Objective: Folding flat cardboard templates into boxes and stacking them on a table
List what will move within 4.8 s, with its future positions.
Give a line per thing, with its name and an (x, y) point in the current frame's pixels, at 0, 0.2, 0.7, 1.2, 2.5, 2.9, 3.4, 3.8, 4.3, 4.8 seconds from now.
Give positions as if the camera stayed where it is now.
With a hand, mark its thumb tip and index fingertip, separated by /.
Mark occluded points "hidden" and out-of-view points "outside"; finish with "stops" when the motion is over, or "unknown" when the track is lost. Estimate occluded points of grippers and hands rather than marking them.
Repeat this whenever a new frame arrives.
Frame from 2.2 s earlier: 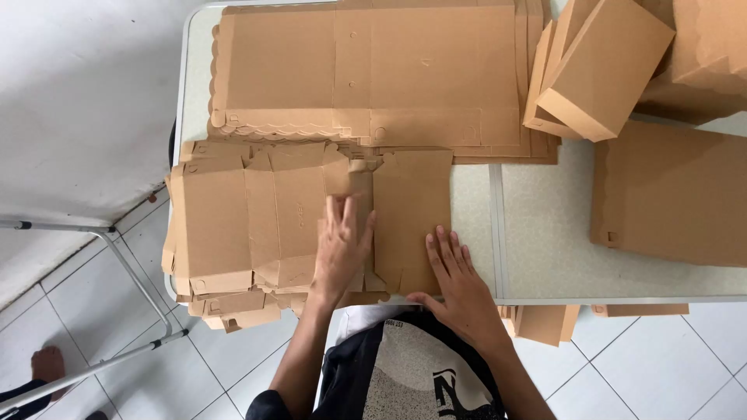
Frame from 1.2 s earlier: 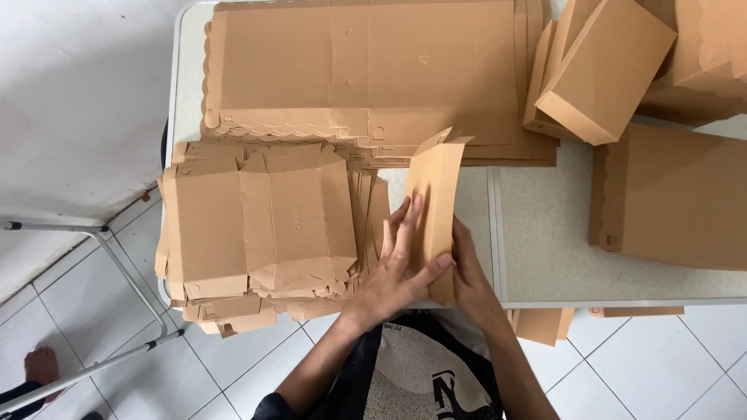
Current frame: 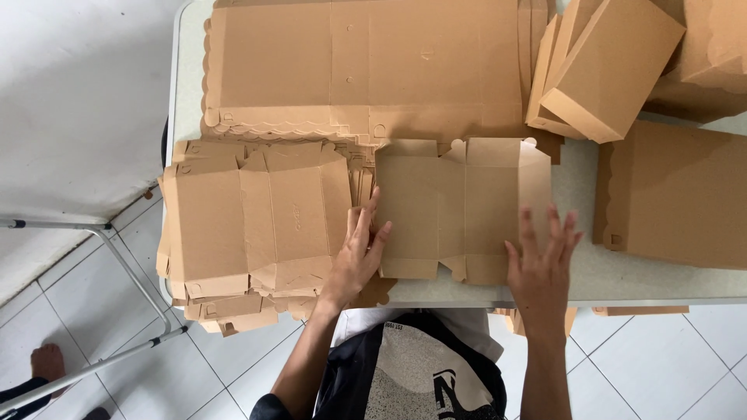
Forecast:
left hand: (388, 230)/(379, 191) (388, 225)/(372, 183) (399, 228)/(384, 189) (404, 199)/(385, 163) (434, 194)/(408, 154) (435, 196)/(410, 155) (384, 217)/(380, 192) (427, 236)/(435, 190) (440, 235)/(434, 193) (412, 217)/(410, 179)
right hand: (508, 242)/(523, 204) (484, 264)/(463, 234) (401, 260)/(401, 231) (390, 273)/(379, 260) (393, 278)/(390, 275) (426, 252)/(435, 209) (429, 250)/(438, 210) (426, 262)/(417, 224) (505, 228)/(495, 199) (449, 280)/(430, 262)

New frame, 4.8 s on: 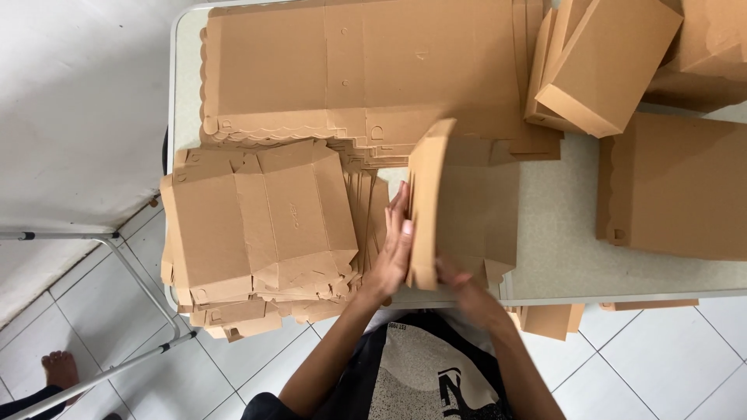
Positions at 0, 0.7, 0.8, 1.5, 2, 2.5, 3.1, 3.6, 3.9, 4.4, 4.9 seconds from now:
left hand: (408, 218)/(407, 179) (444, 239)/(433, 192) (445, 239)/(431, 192) (446, 234)/(434, 195) (447, 234)/(436, 195) (434, 254)/(430, 210) (417, 280)/(414, 225) (402, 269)/(413, 223) (404, 268)/(422, 234) (437, 232)/(438, 198) (456, 248)/(434, 196)
right hand: (450, 279)/(431, 261) (432, 263)/(468, 207) (427, 262)/(481, 206) (449, 252)/(446, 218) (442, 252)/(447, 217) (479, 247)/(463, 221) (481, 257)/(486, 202) (492, 243)/(482, 219) (498, 235)/(495, 205) (449, 247)/(462, 208) (464, 239)/(455, 214)

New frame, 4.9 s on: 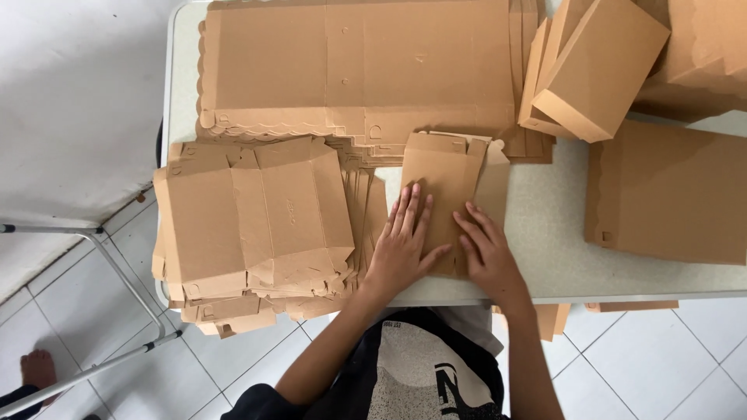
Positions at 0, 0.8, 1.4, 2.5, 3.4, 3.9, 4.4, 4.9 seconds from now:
small brown cardboard box template: (449, 203) (450, 208) (449, 207) (417, 204) (409, 203) (408, 216) (420, 216) (421, 212)
left hand: (453, 248)/(433, 197) (454, 211)/(432, 170) (452, 211)/(426, 162) (339, 205)/(326, 172) (435, 299)/(432, 233) (438, 242)/(433, 236) (446, 241)/(448, 243) (449, 240)/(453, 242)
right hand: (461, 239)/(453, 214) (479, 240)/(475, 212) (471, 253)/(473, 225) (494, 246)/(513, 211) (495, 240)/(489, 228) (517, 317)/(495, 225) (463, 248)/(515, 203) (476, 244)/(523, 227)

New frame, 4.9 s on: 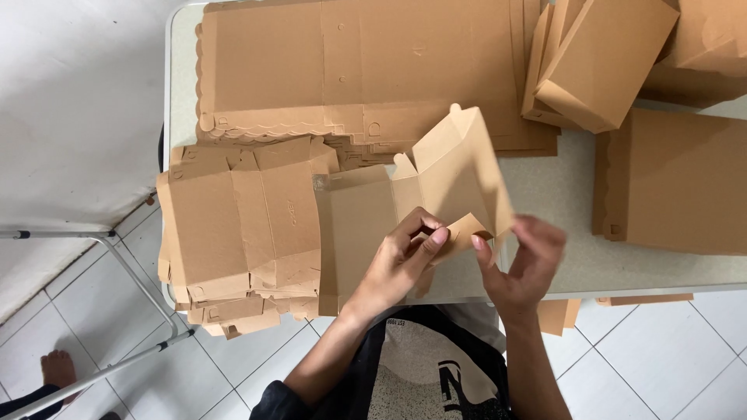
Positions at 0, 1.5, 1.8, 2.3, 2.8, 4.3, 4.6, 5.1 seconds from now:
small brown cardboard box template: (418, 208) (415, 212) (412, 213) (411, 205) (428, 196) (407, 196) (401, 195) (409, 190)
left hand: (446, 236)/(450, 238) (440, 240)/(441, 234) (458, 256)/(452, 241) (458, 273)/(452, 292) (443, 307)/(442, 267) (456, 258)/(451, 251) (434, 228)/(442, 230) (433, 228)/(439, 240)
right hand: (475, 239)/(523, 221) (473, 247)/(461, 245) (463, 250)/(481, 230) (495, 284)/(507, 205) (497, 239)/(541, 201) (476, 255)/(485, 270) (453, 256)/(452, 242) (455, 298)/(453, 243)

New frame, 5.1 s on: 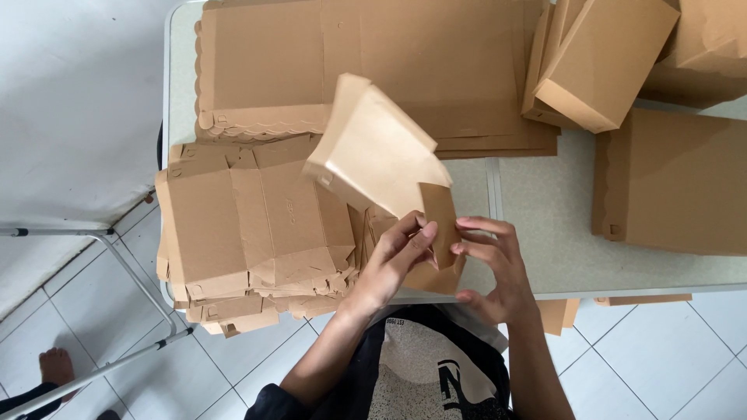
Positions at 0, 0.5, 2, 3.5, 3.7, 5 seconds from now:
small brown cardboard box template: (409, 189) (416, 182) (422, 186) (420, 184) (409, 184) (424, 192)
left hand: (432, 228)/(438, 239) (433, 230)/(438, 244) (446, 242)/(447, 244) (443, 234)/(435, 231) (446, 238)/(437, 234) (365, 231)/(362, 196)
right hand: (454, 298)/(453, 243) (460, 282)/(452, 236) (476, 244)/(491, 257) (454, 263)/(462, 225) (426, 279)/(451, 224) (485, 233)/(478, 212)

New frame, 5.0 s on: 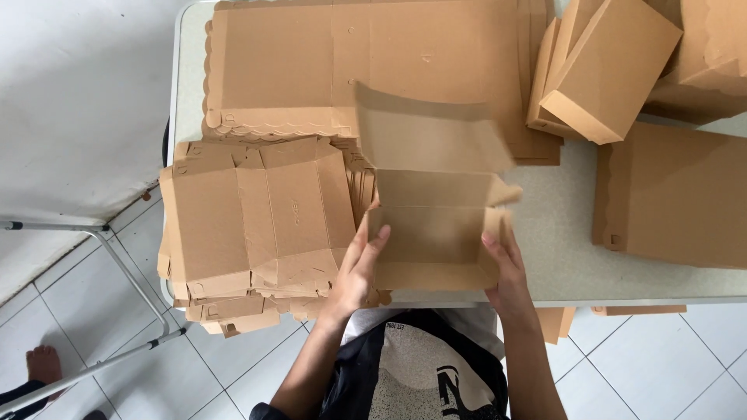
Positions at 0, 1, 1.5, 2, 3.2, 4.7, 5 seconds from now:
small brown cardboard box template: (434, 196) (453, 206) (446, 207) (441, 202) (459, 199) (460, 218) (450, 208)
left hand: (377, 232)/(372, 197) (383, 229)/(397, 218) (392, 217)/(382, 201) (383, 224)/(379, 193) (393, 230)/(358, 181) (478, 178)/(473, 157) (482, 210)/(477, 200)
right hand: (492, 239)/(486, 217) (506, 235)/(503, 201) (509, 226)/(512, 193) (503, 225)/(498, 190) (478, 245)/(512, 204) (434, 280)/(445, 239) (471, 300)/(517, 243)

